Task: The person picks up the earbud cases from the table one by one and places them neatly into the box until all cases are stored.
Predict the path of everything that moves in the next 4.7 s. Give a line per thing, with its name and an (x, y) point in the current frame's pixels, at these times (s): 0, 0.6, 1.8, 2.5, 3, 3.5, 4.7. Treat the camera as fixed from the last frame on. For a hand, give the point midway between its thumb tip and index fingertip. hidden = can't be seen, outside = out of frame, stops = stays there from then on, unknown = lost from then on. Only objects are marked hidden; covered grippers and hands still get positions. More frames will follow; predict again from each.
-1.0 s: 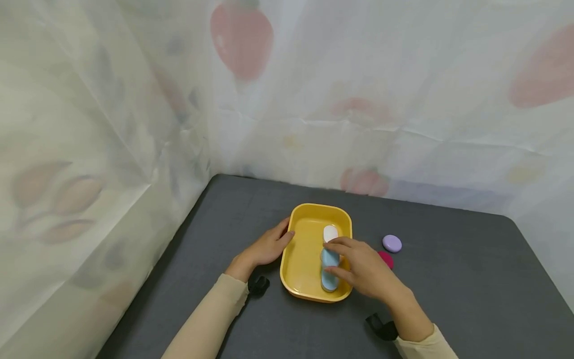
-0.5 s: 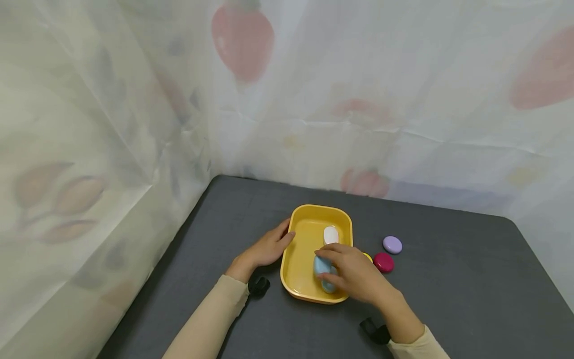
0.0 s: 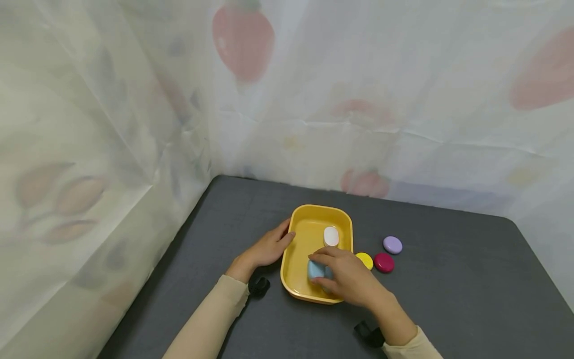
right hand: (304, 271) (299, 274) (295, 278) (294, 277) (294, 277) (296, 275) (315, 259)

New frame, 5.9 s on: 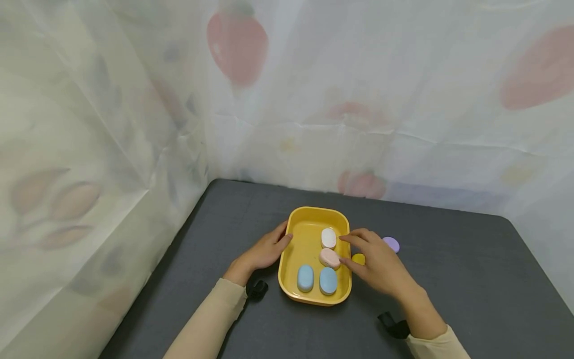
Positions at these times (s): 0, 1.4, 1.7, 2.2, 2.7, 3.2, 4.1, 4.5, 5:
right hand: (334, 252) (348, 251) (348, 256) (348, 263) (349, 265) (349, 266) (351, 260) (352, 257) (350, 253)

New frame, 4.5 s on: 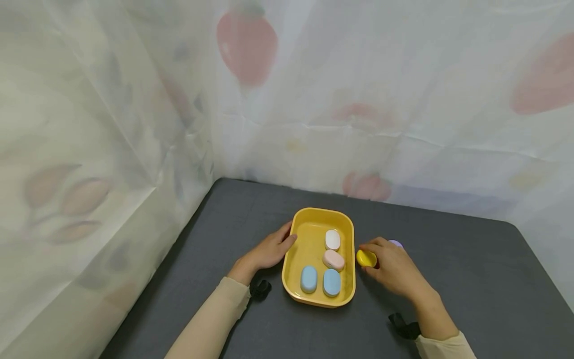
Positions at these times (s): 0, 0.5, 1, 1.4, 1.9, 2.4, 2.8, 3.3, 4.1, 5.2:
round yellow earbud case: (366, 258) (366, 254) (363, 251) (357, 251) (348, 251) (341, 251) (334, 251) (328, 253) (319, 254) (313, 257)
right hand: (356, 259) (354, 255) (351, 253) (346, 253) (337, 253) (329, 253) (322, 254) (317, 255) (308, 256) (304, 258)

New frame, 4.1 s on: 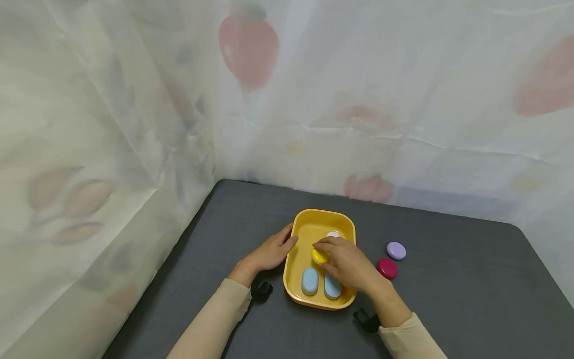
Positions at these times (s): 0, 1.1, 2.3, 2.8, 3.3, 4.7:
right hand: (310, 258) (305, 259) (305, 261) (305, 261) (307, 259) (331, 254)

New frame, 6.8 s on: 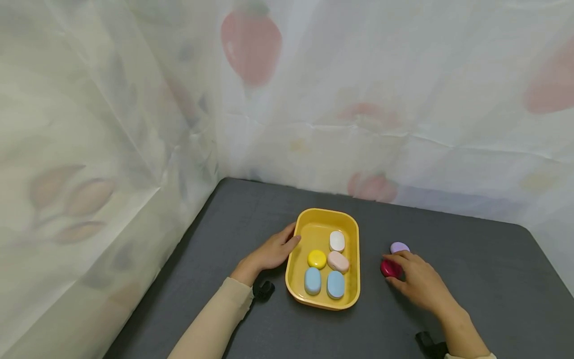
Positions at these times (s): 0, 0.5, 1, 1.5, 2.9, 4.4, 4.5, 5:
round crimson earbud case: (390, 268) (390, 269) (388, 267) (385, 262) (371, 250) (351, 244) (350, 244) (343, 244)
right hand: (379, 271) (380, 272) (379, 269) (376, 264) (360, 253) (340, 247) (339, 246) (333, 246)

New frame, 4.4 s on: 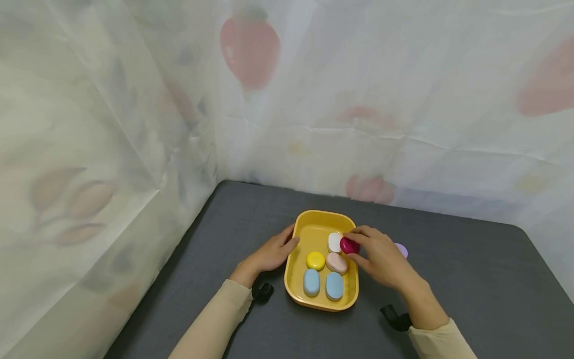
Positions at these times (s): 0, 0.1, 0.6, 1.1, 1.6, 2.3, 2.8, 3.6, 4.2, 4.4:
round crimson earbud case: (350, 245) (348, 245) (342, 245) (335, 245) (330, 245) (325, 245) (322, 245) stops
right hand: (339, 248) (337, 247) (331, 247) (325, 248) (320, 247) (316, 247) (312, 247) stops

